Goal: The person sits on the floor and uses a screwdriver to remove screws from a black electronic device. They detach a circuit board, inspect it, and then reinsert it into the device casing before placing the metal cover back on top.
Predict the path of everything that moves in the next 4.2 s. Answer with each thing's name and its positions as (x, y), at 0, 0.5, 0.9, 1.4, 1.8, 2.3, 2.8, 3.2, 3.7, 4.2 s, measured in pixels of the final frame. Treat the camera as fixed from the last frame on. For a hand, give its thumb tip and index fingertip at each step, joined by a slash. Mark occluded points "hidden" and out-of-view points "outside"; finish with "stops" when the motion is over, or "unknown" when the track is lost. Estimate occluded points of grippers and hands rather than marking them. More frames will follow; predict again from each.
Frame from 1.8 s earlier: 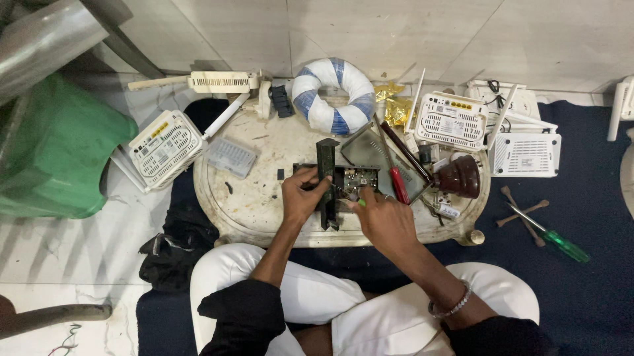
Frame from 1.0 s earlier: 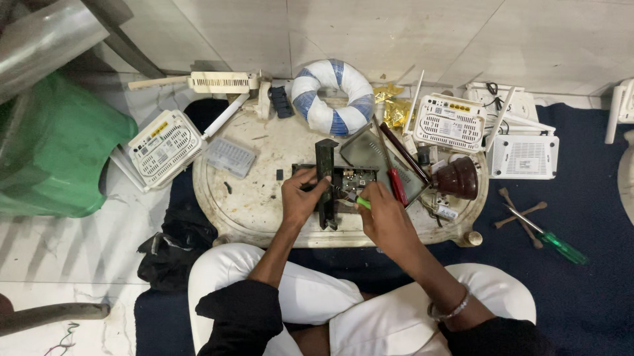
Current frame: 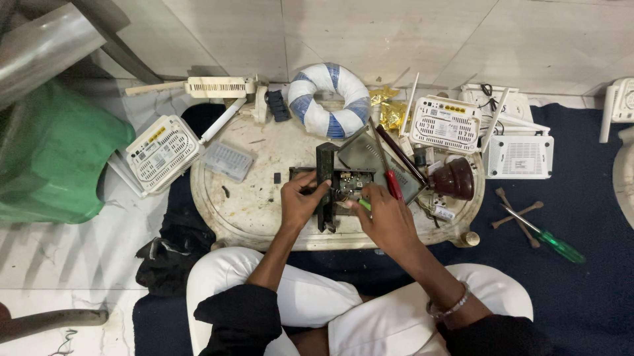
small light-green screwdriver: (363, 203) (355, 198) (351, 201) (345, 204) (351, 200) (362, 190) (350, 190) (351, 192) (356, 201) (354, 201)
left hand: (328, 184)/(322, 169) (326, 183)/(320, 170) (325, 184)/(320, 169) (327, 184)/(321, 168) (330, 185)/(324, 169) (317, 174)/(316, 169) (326, 185)/(321, 168) (327, 183)/(319, 162) (321, 175)/(320, 164) (320, 175)/(320, 168)
right hand: (353, 204)/(366, 194) (354, 199)/(368, 208) (351, 206)/(360, 203) (347, 208)/(359, 214) (356, 199)/(362, 213) (364, 192)/(362, 194) (351, 197)/(355, 195) (348, 200)/(350, 192) (344, 201)/(343, 183) (346, 203)/(343, 186)

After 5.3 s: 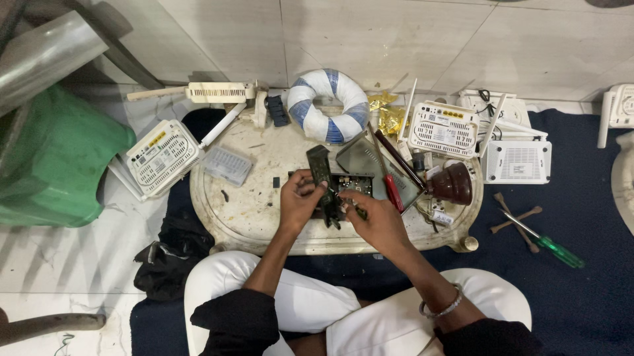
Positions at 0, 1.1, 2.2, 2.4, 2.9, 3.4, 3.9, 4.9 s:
small light-green screwdriver: (357, 209) (359, 219) (346, 200) (349, 206) (362, 219) (350, 205) (359, 211) (346, 200)
right hand: (350, 212)/(344, 195) (351, 207)/(344, 198) (349, 219)/(345, 201) (346, 209)/(344, 193) (356, 207)/(349, 204) (358, 212)/(357, 206) (350, 207)/(360, 212) (353, 203)/(359, 203)

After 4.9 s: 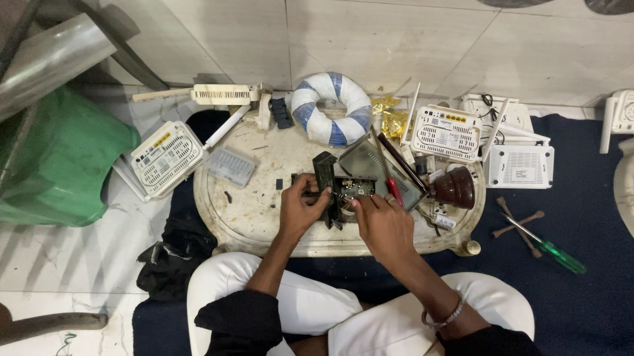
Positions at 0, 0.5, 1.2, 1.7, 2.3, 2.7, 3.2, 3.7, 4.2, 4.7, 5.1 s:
small light-green screwdriver: (349, 202) (347, 205) (348, 202) (348, 207) (348, 208) (350, 208) (356, 214) stops
right hand: (356, 204)/(361, 205) (350, 208)/(361, 207) (361, 210)/(356, 200) (351, 213)/(347, 197) stops

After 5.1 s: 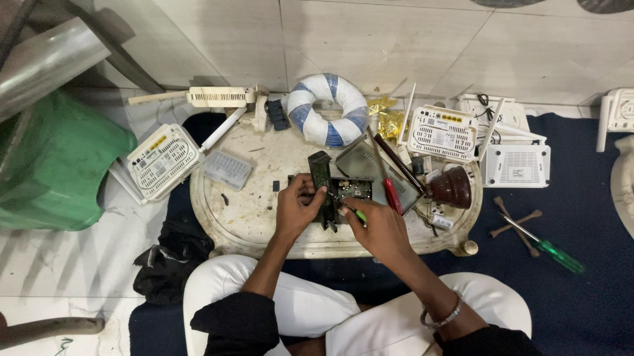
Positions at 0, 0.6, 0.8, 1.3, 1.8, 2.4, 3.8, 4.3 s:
small light-green screwdriver: (358, 213) (352, 207) (356, 211) (356, 209) (360, 229) (364, 253) hidden hidden
right hand: (347, 213)/(346, 201) (350, 209)/(355, 209) (352, 215)/(350, 204) (352, 214)/(355, 204) (344, 222)/(337, 189) stops

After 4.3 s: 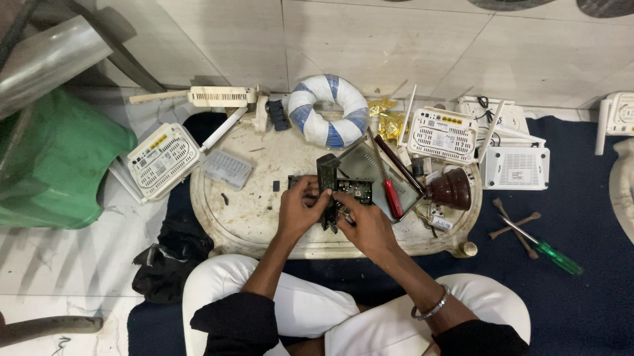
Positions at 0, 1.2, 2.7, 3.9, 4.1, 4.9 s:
small light-green screwdriver: hidden (367, 246) (363, 248) (363, 241) (362, 237) (358, 210)

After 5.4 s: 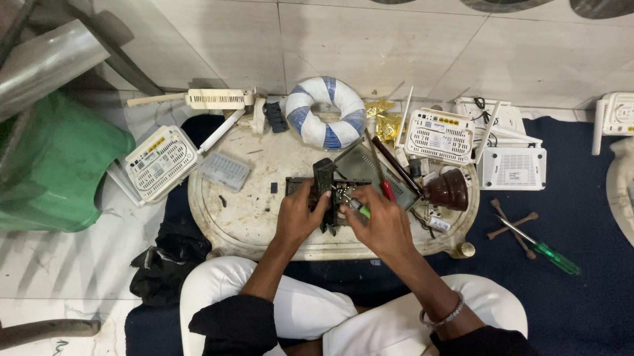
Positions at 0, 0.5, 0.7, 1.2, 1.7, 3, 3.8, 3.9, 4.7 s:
small light-green screwdriver: (360, 208) (357, 201) (362, 204) (354, 201) (355, 201) (362, 197) (366, 201) (364, 200) (372, 207)
right hand: (344, 206)/(354, 192) (356, 199)/(362, 198) (356, 210)/(360, 194) (354, 199)/(364, 200) (356, 201)/(365, 198) (361, 201)/(370, 199) (362, 206)/(369, 198) (362, 203)/(369, 198) (359, 201)/(372, 208)

